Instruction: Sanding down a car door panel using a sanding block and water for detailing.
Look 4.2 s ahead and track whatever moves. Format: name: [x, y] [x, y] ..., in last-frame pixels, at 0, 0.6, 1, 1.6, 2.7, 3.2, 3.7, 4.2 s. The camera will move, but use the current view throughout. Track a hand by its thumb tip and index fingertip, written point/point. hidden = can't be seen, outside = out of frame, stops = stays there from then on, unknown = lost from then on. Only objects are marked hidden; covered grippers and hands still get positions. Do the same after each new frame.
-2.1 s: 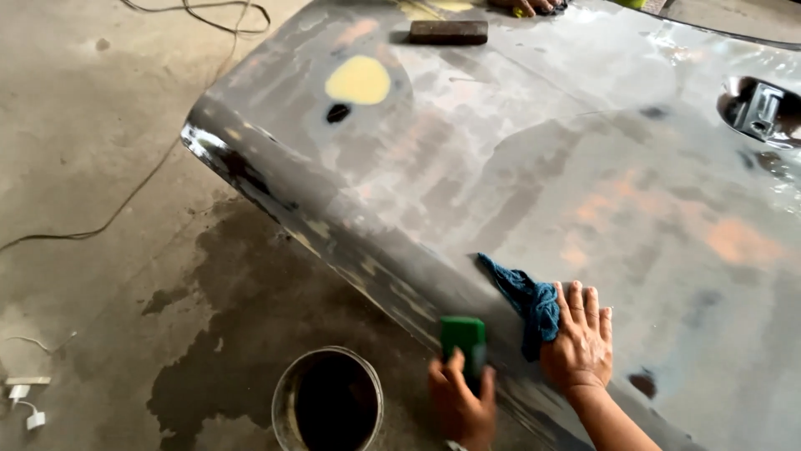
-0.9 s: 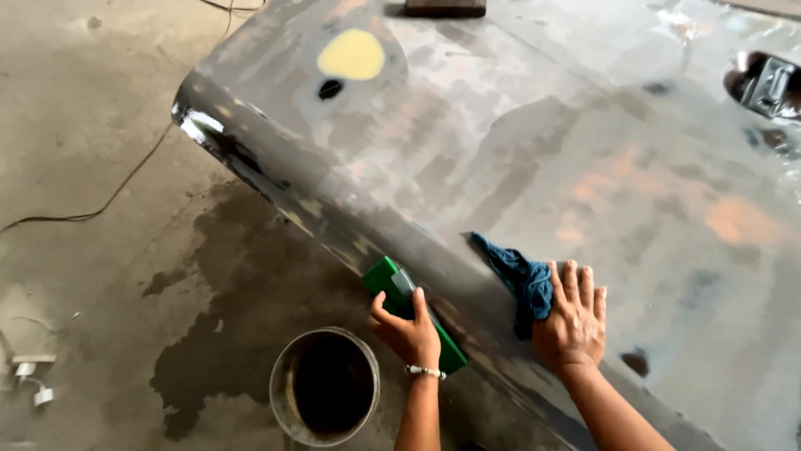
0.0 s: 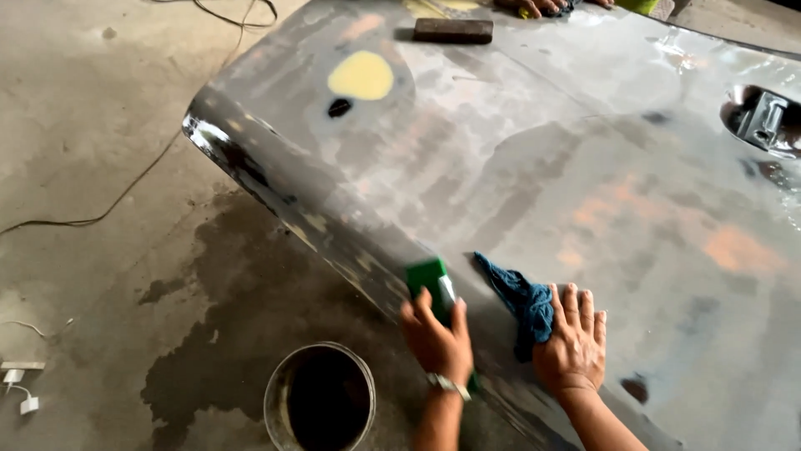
green sanding block: [439, 313] [447, 303] [444, 287] [469, 292] [529, 449] outside outside outside
blue cloth rag: [523, 302] [526, 311] [522, 313] [516, 315] [649, 414] [469, 292] [436, 331] [586, 446]
left hand: [459, 302]/[423, 290] [470, 299]/[443, 278] [471, 289]/[446, 266] [493, 301]/[466, 273] outside/[515, 433] outside outside outside
right hand: [546, 332]/[556, 284] [548, 339]/[556, 288] [538, 340]/[553, 293] [538, 329]/[554, 298] [655, 445]/[645, 384] [446, 355]/[435, 286] [461, 380]/[435, 362] outside

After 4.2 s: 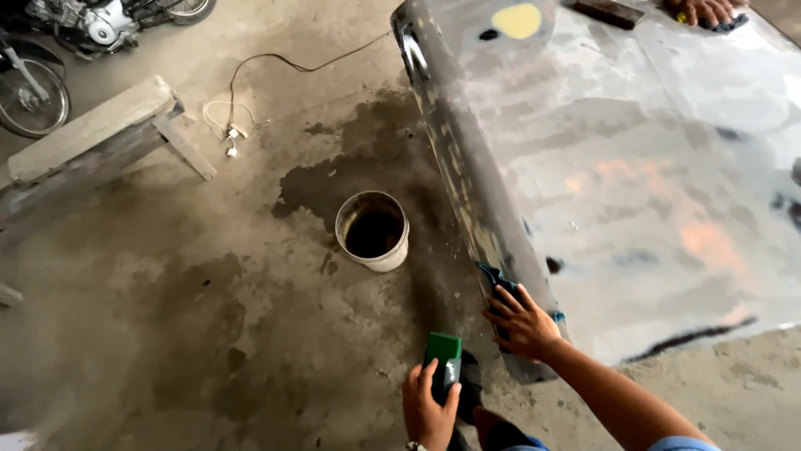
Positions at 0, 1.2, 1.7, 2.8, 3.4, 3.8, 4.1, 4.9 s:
green sanding block: [441, 368] [584, 379] [602, 389] [800, 335] outside [769, 345] [741, 362] [623, 390]
blue cloth rag: [507, 294] [636, 350] [676, 312] [643, 290] stops
left hand: [457, 384]/[432, 360] [601, 395]/[572, 368] [615, 372]/[578, 354] [711, 376]/[717, 335] [693, 378]/[708, 344] [708, 358]/[712, 321] [693, 360]/[709, 330] [638, 358]/[663, 341]
right hand: [494, 340]/[484, 309] [628, 387]/[617, 348] [676, 307]/[666, 295] [799, 342]/outside [771, 339]/outside [740, 355]/[785, 334] [710, 371]/[760, 355] [619, 391]/[649, 395]

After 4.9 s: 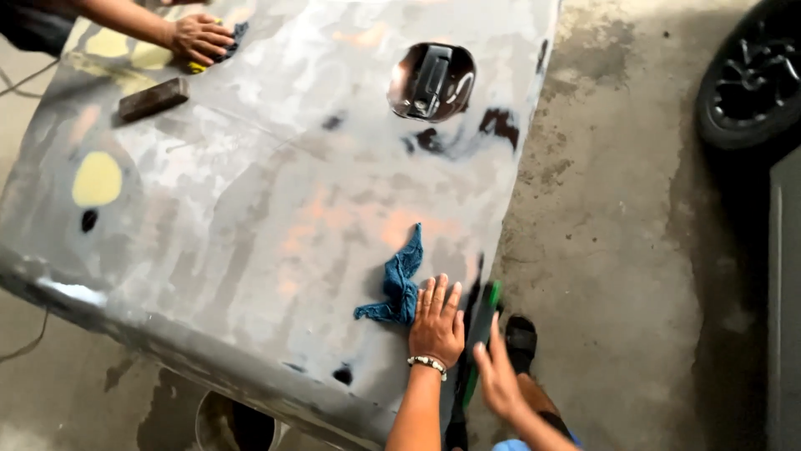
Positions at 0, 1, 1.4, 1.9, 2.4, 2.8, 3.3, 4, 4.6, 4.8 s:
green sanding block: [481, 338] [486, 291] [469, 363] [477, 325] [478, 342] [488, 294] [494, 275] [492, 280] [504, 268] [492, 321]
left hand: [460, 314]/[457, 283] [457, 309]/[453, 279] [459, 306]/[455, 278] [462, 305]/[456, 276] [473, 286]/[465, 255] [473, 285]/[470, 255] stops
right hand: [478, 347]/[496, 315] [486, 296]/[499, 272] [462, 380]/[480, 353] [471, 348]/[488, 322] [471, 361]/[489, 334] [478, 309]/[501, 284] [481, 292]/[503, 265] [496, 292]/[512, 268] [510, 277]/[509, 257] [501, 324]/[498, 305]

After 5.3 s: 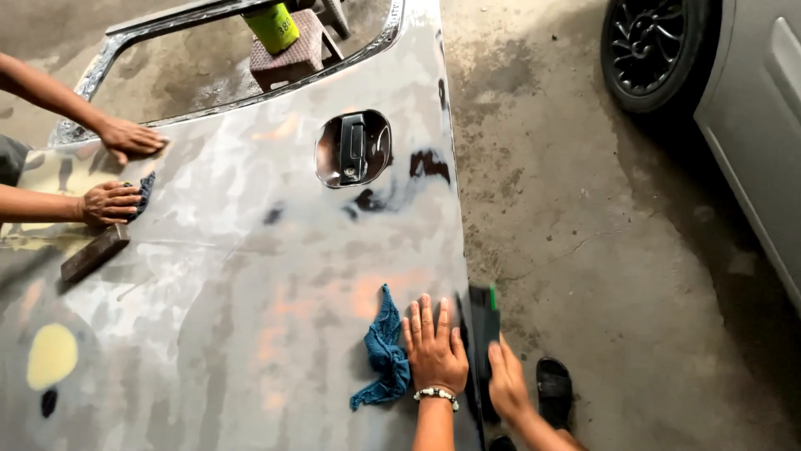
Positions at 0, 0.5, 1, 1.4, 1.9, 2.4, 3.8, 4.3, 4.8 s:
green sanding block: [486, 346] [477, 295] [472, 277] [492, 419] [491, 438] [491, 424] [474, 221] [465, 210] [466, 202]
blue cloth rag: [384, 352] [384, 352] [384, 352] [384, 352] [384, 352] [384, 352] [384, 352] [384, 352] [426, 271]
left hand: [456, 331]/[443, 298] [457, 328]/[443, 299] [454, 328]/[443, 300] [454, 328]/[444, 298] [454, 331]/[443, 300] [455, 330]/[445, 299] [461, 337]/[449, 305] [456, 356]/[445, 329] [439, 287]/[428, 266]
right hand: [496, 344]/[490, 324] [479, 304]/[487, 277] [466, 285]/[479, 256] [495, 439]/[502, 410] outside/[501, 428] [489, 448]/[500, 414] [464, 237]/[477, 207] [459, 237]/[466, 203] [461, 219]/[463, 183]

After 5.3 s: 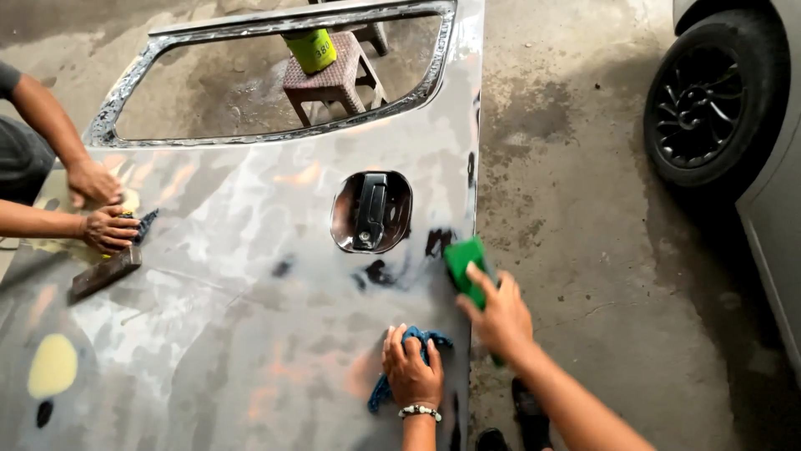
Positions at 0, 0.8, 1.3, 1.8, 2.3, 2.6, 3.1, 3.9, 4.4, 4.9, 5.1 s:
green sanding block: [473, 286] [466, 322] [471, 326] [464, 329] [464, 333] [476, 247] [469, 371] [485, 367] [483, 288] [483, 277] [484, 270]
blue cloth rag: [411, 355] [409, 353] [407, 351] [406, 351] [407, 346] [410, 347] [412, 345] [417, 316] [419, 306] stops
left hand: [431, 340]/[418, 344] [426, 339]/[412, 329] [432, 342]/[418, 320] [441, 341]/[417, 320] [441, 339]/[419, 318] [439, 337]/[418, 317] [440, 337]/[422, 311] [466, 307]/[471, 279] [468, 312]/[468, 283] stops
right hand: [461, 301]/[471, 268] [454, 335]/[461, 299] [456, 341]/[464, 305] [449, 341]/[457, 304] [448, 338]/[459, 301] [459, 250]/[475, 222] [460, 383]/[475, 349] [484, 376]/[497, 347] [481, 292]/[491, 266] [478, 282]/[489, 255] [478, 279]/[489, 252]

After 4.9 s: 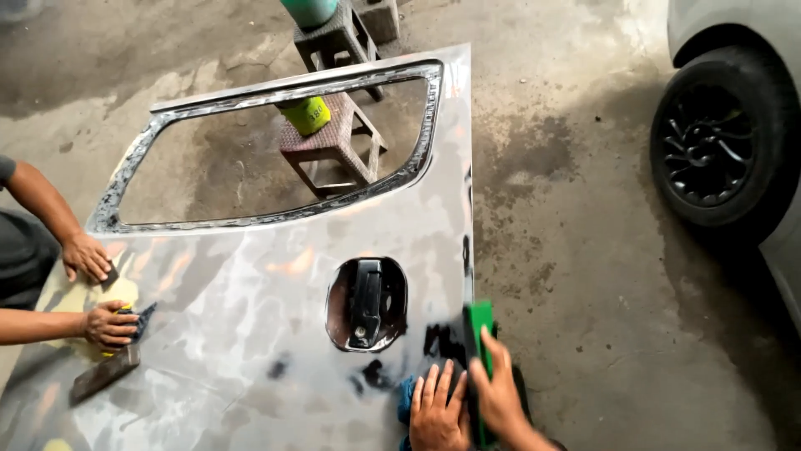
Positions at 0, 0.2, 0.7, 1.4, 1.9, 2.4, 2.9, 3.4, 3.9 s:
green sanding block: [479, 357] [481, 347] [484, 300] [489, 221] [486, 217] [490, 233] [482, 132] [481, 83] [483, 103]
blue cloth rag: [408, 403] [408, 395] [415, 369] [433, 277] [435, 288] [435, 267] [435, 158] [438, 123] [436, 124]
left hand: [465, 403]/[462, 368] [467, 398]/[463, 368] [475, 350]/[471, 327] [479, 269]/[476, 244] [481, 281]/[478, 258] [483, 257]/[473, 235] [474, 139]/[470, 127] [476, 114]/[472, 101] [472, 111]/[465, 95]
right hand: [475, 364]/[485, 331] [475, 358]/[485, 326] [476, 314]/[484, 282] [482, 224]/[489, 199] [478, 219]/[485, 195] [483, 240]/[489, 213] [475, 134]/[483, 115] [474, 83]/[481, 69] [476, 103]/[483, 88]

